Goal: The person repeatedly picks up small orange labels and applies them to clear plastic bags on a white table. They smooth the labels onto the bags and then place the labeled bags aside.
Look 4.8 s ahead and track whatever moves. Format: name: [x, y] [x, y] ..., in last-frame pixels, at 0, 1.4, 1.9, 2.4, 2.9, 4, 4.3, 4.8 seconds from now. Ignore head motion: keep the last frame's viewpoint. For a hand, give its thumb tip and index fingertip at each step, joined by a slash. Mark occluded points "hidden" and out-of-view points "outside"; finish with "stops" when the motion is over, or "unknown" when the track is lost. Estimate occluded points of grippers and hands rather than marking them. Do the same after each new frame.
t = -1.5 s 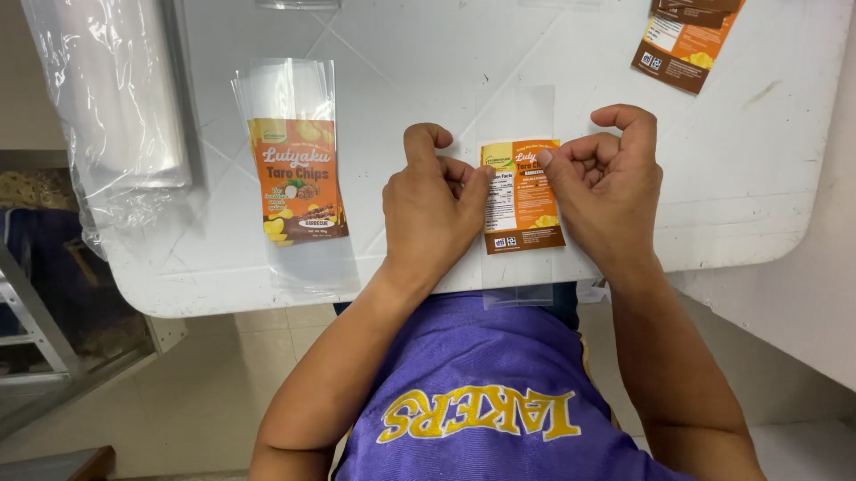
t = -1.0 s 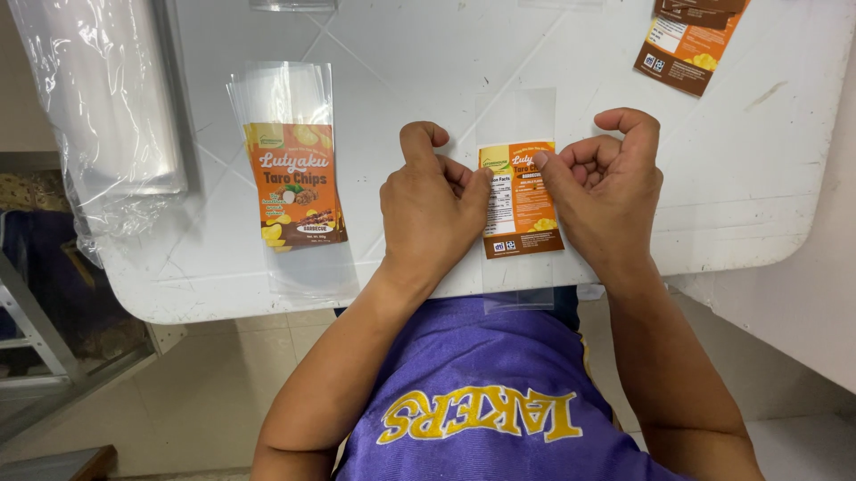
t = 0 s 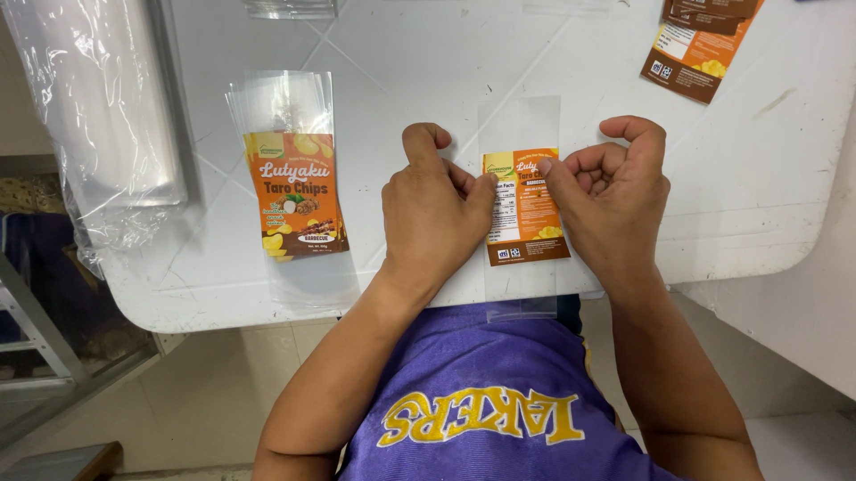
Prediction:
orange taro chips back label: [524, 207] [523, 207] [518, 209] [517, 208] [530, 217] outside stops
clear plastic bag with front label: [522, 207] [522, 207] [522, 207] [517, 213] [531, 222] outside stops
clear plastic bag with front label: [297, 194] [297, 194] [297, 194] [297, 194] [297, 194] [297, 194] [297, 200] [279, 221]
orange taro chips back label: [702, 15] [702, 15] [702, 15] [702, 15] [702, 15] [702, 15] outside outside
left hand: [481, 183]/[446, 142] [486, 184]/[485, 158] [496, 266]/[500, 170] [488, 265]/[494, 166] [488, 260]/[492, 217] [361, 323]/[325, 248] [319, 303]/[315, 273] [273, 325]/[264, 322]
right hand: [546, 158]/[602, 130] [561, 150]/[574, 145] [522, 265]/[530, 207] [525, 319]/[540, 267] [583, 298]/[541, 281] outside outside outside

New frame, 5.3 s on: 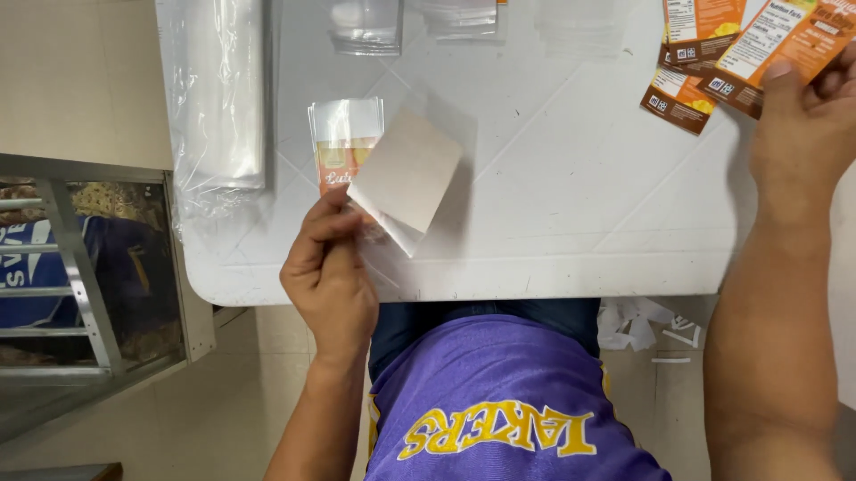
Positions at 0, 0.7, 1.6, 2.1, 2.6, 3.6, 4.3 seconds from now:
clear plastic bag with front label: [405, 183] [472, 169] [530, 185] stops
orange taro chips back label: [782, 51] [743, 127] [553, 224] [527, 233] [527, 231] [533, 228] [534, 223]
left hand: [349, 230]/[357, 225] [485, 220]/[477, 182] [538, 228]/[534, 219] [551, 235]/[526, 230] [556, 240]/[526, 230] [560, 232]/[523, 228] [560, 221]/[524, 222]
right hand: [785, 64]/[813, 38] [724, 154]/[752, 157] [549, 244]/[562, 214] [573, 243]/[588, 218] [576, 246]/[603, 218] [572, 239]/[602, 213] [570, 230]/[604, 210]

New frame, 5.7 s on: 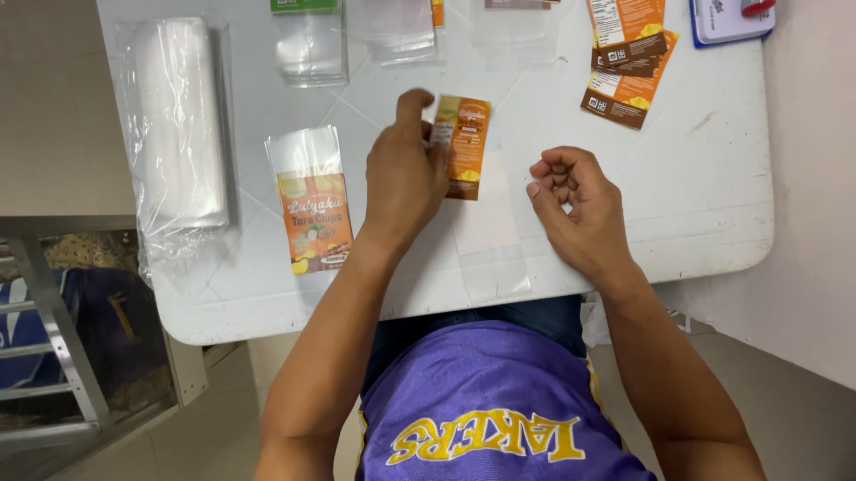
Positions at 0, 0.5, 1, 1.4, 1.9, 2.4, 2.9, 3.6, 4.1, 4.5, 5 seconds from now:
orange taro chips back label: [457, 147] [474, 199] [460, 216] [462, 221] [465, 222] [467, 220] [473, 188] [472, 179] [495, 193] [488, 191] [491, 207]
left hand: [434, 152]/[430, 104] [459, 198]/[463, 206] [493, 216]/[480, 211] [495, 220]/[480, 215] [496, 217]/[480, 217] [500, 211]/[483, 216] [499, 193]/[479, 191] [499, 211]/[505, 212] [486, 229]/[493, 232] [500, 213]/[507, 202] [472, 205]/[429, 120]
right hand: [534, 186]/[543, 157] [498, 214]/[512, 188] [512, 226]/[529, 195] [514, 223]/[534, 195] [513, 221]/[533, 195] [515, 218]/[536, 197] [529, 204]/[559, 184] [522, 204]/[535, 203] [542, 183]/[563, 169] [490, 246]/[483, 211] [498, 206]/[499, 200]

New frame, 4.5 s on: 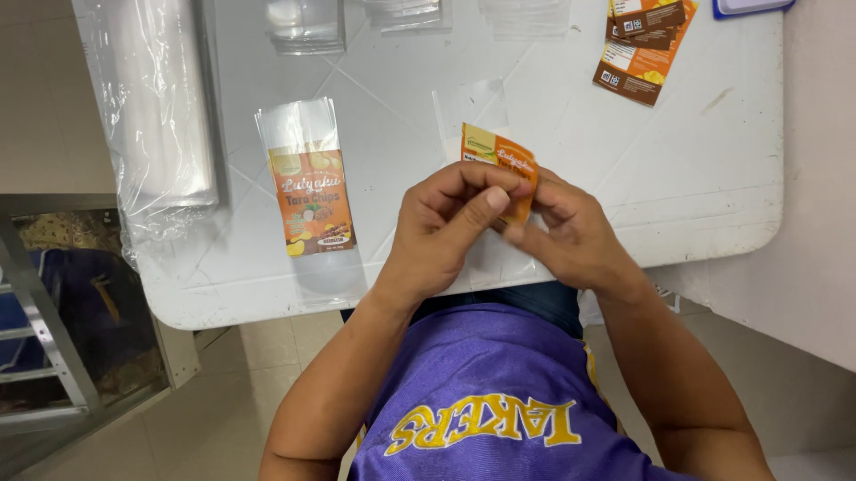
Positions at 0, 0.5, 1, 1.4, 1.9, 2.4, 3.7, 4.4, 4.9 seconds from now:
orange taro chips back label: [499, 168] [498, 186] [487, 179] stops
left hand: [513, 192]/[521, 180] [479, 184]/[435, 90] [481, 194]/[462, 170] [482, 189]/[466, 168] [485, 191]/[471, 157] [484, 192]/[469, 154] [481, 193]/[469, 157] [481, 192]/[468, 156] [473, 192]/[468, 157]
right hand: [499, 227]/[492, 190] [506, 185]/[506, 179] [495, 184]/[528, 190] [506, 188]/[529, 188] [505, 189]/[530, 187] [505, 191]/[530, 189] [504, 189]/[529, 187] [505, 189]/[529, 187] [517, 105]/[543, 107]

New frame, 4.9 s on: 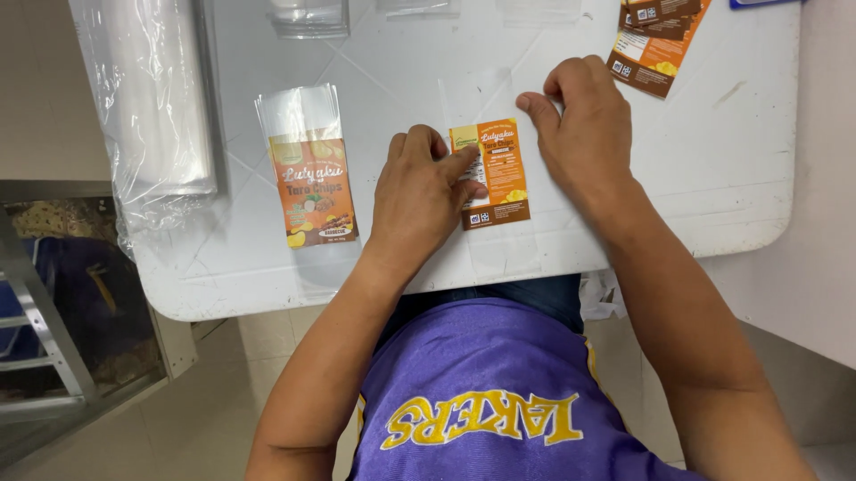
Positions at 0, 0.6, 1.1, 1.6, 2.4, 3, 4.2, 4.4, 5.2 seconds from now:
clear plastic bag with front label: [488, 174] [510, 174] [507, 182] [484, 185] [487, 179] [493, 92] outside stops
orange taro chips back label: [490, 174] [510, 170] [506, 179] [485, 174] [483, 171] [471, 85] outside stops
clear plastic bag with front label: [314, 191] [314, 191] [314, 191] [314, 191] [314, 191] [314, 191] [314, 191] [314, 191] [299, 211]
orange taro chips back label: [661, 8] [661, 8] [661, 8] [661, 8] [661, 8] [661, 8] [661, 8] outside [673, 45]
left hand: [479, 184]/[474, 148] [491, 177]/[434, 85] [465, 170]/[436, 112] [474, 335]/[480, 318] [505, 290]/[492, 248] [418, 166]/[435, 157] [437, 157]/[443, 127] [393, 271]/[372, 215] [297, 294]/[304, 272]
right hand: [526, 95]/[553, 97] [506, 134]/[499, 123] [495, 138]/[492, 128] [467, 209]/[495, 128] [467, 217]/[494, 142] [622, 216]/[622, 195] [706, 40]/[718, 27] [630, 28]/[688, 2] unknown

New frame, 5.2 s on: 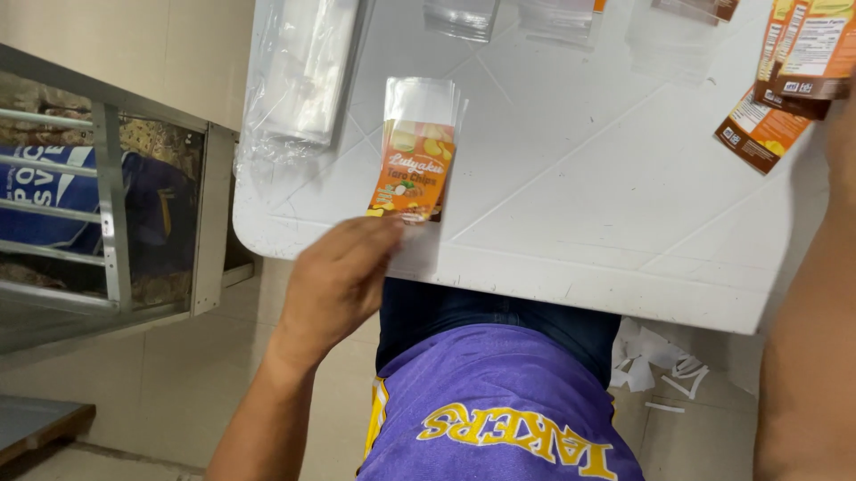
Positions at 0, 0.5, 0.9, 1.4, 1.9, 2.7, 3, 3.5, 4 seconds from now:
clear plastic bag with front label: [413, 174] [538, 157] [572, 198] [590, 201] [605, 194] stops
orange taro chips back label: [789, 119] [786, 167] [741, 194] [666, 203] [597, 246] [590, 236] stops
left hand: [387, 249]/[402, 230] [475, 220]/[493, 206] [551, 281]/[555, 250] [582, 283]/[579, 239] [598, 247]/[608, 238] [629, 255]/[600, 243] [623, 251]/[593, 239] [624, 238]/[588, 239] [626, 231]/[591, 235]

